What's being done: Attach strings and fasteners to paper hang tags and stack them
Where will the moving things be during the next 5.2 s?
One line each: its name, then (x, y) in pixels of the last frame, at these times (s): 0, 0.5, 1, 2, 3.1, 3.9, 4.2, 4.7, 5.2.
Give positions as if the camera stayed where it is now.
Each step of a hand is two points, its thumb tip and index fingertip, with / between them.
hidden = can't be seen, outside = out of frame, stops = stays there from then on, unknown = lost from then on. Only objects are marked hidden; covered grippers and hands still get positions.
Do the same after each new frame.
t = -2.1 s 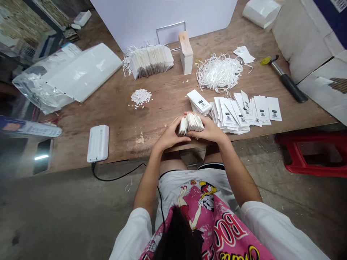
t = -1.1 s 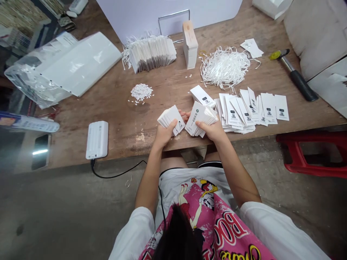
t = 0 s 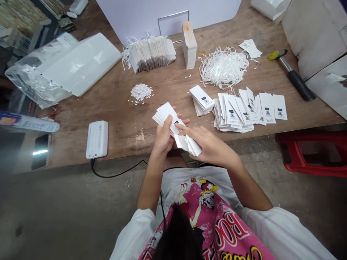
stack of white hang tags: (175, 128) (173, 130) (171, 129) (184, 118) (186, 117) (179, 117) stops
left hand: (174, 113)/(174, 106) (169, 113)/(171, 108) (164, 109)/(168, 106) (189, 126)/(185, 108) (191, 124)/(186, 113) (178, 115)/(177, 108) (178, 114)/(177, 110) (178, 112)/(178, 110) (184, 118)/(178, 109)
right hand: (189, 151)/(175, 131) (193, 159)/(177, 136) (193, 160)/(177, 140) (186, 126)/(185, 109) (192, 121)/(187, 107) (193, 117)/(187, 105) (192, 127)/(181, 115) (193, 130)/(181, 119) (196, 107)/(195, 97)

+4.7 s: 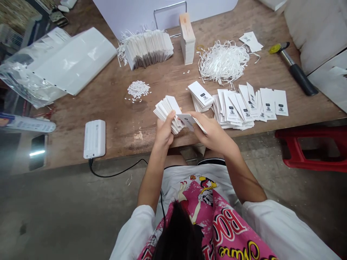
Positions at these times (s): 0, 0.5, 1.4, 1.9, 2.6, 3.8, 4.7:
stack of white hang tags: (173, 116) (176, 114) (181, 120) (181, 121) (176, 121) (194, 132) (192, 124)
left hand: (176, 109)/(176, 107) (182, 115)/(176, 106) (188, 128)/(180, 112) (186, 131)/(181, 113) (181, 123)/(178, 110) (190, 138)/(198, 120) (202, 133)/(188, 113)
right hand: (192, 128)/(179, 116) (195, 104)/(194, 93) (183, 140)/(177, 107) (177, 133)/(180, 112) (189, 118)/(181, 102) (200, 139)/(194, 113) (190, 138)/(194, 107)

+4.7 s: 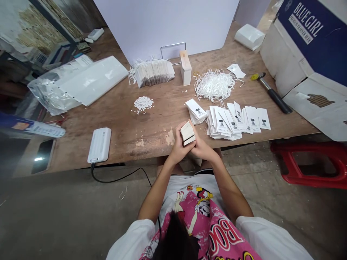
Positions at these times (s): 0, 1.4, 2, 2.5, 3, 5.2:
stack of white hang tags: (188, 134) (171, 105) stops
short stack of white hang tags: (196, 111) (196, 111) (196, 114) (181, 107) (181, 103) (180, 101)
thick batch of white hang tags: (221, 123) (221, 123) (221, 123) (221, 123) (221, 123) (231, 124)
left hand: (196, 141)/(185, 124) (176, 102)/(173, 100) (173, 106)/(171, 105) (174, 106)/(172, 103) (173, 102)/(171, 102) (220, 117)/(217, 119)
right hand: (186, 145)/(189, 119) (211, 129)/(206, 116) (186, 111)/(196, 107) (170, 90)/(173, 89) (175, 106)/(180, 92) (258, 126)/(250, 125)

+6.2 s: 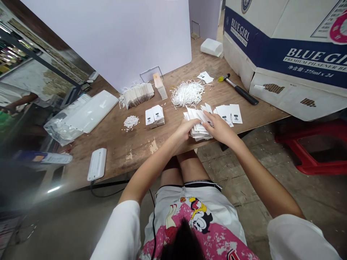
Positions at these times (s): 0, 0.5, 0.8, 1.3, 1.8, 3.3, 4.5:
thick batch of white hang tags: (198, 124) (181, 125) (176, 125) (164, 129) (162, 131) (161, 132) (160, 134)
right hand: (204, 123)/(203, 113) (200, 127)/(200, 120) (190, 119)/(192, 114) (164, 129)/(165, 123) (164, 126)/(164, 125) (169, 120)/(162, 127) (166, 129)/(162, 129)

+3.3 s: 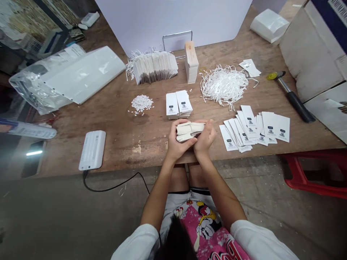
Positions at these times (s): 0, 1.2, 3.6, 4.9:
thick batch of white hang tags: (190, 131) (189, 134) (190, 136) (209, 130)
left hand: (198, 141)/(186, 121) (185, 142)/(186, 121) (177, 136)/(185, 125) (212, 125)/(205, 124)
right hand: (212, 120)/(194, 124) (207, 132)/(198, 129) (205, 139)/(191, 126) (208, 124)/(206, 126)

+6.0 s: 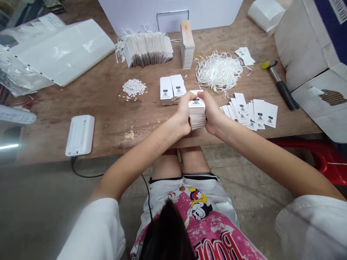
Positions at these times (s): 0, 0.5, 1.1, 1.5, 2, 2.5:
thick batch of white hang tags: (197, 111) (197, 109) (196, 106) (190, 110) (185, 110) (177, 114)
right hand: (196, 89)/(185, 99) (194, 105)/(189, 111) (194, 127)/(192, 107) (188, 132)/(191, 112) (186, 132)/(192, 112) (183, 137)/(191, 109)

